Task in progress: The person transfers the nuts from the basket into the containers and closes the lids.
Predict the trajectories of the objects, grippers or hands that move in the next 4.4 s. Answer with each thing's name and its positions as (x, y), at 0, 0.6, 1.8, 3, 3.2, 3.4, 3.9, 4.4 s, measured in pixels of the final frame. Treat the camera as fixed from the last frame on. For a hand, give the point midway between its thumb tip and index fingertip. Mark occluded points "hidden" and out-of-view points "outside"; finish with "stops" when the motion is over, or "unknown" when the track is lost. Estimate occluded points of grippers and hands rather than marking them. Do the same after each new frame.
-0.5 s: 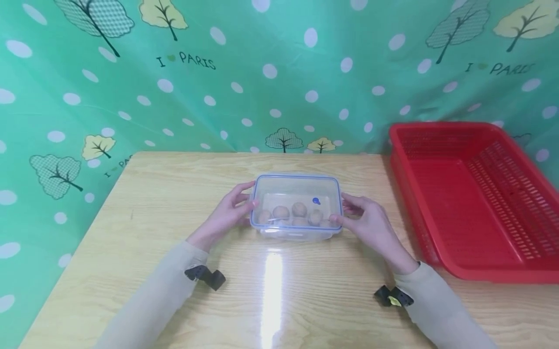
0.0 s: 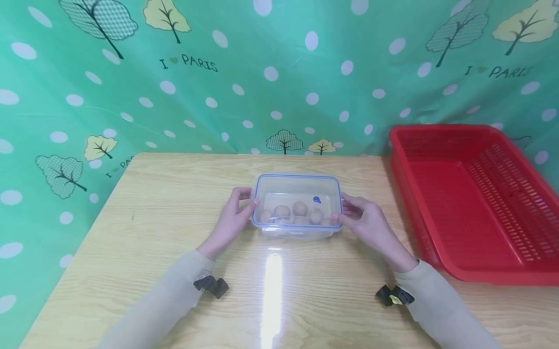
clear plastic container of nuts with blue-rimmed lid: (298, 206) (298, 206) (299, 225) stops
left hand: (252, 196) (254, 199) (272, 201) (277, 202) (276, 202) (277, 201) (278, 198) (282, 197)
right hand: (335, 206) (335, 205) (316, 199) (307, 202) (307, 203) (307, 203) (307, 201) (300, 199)

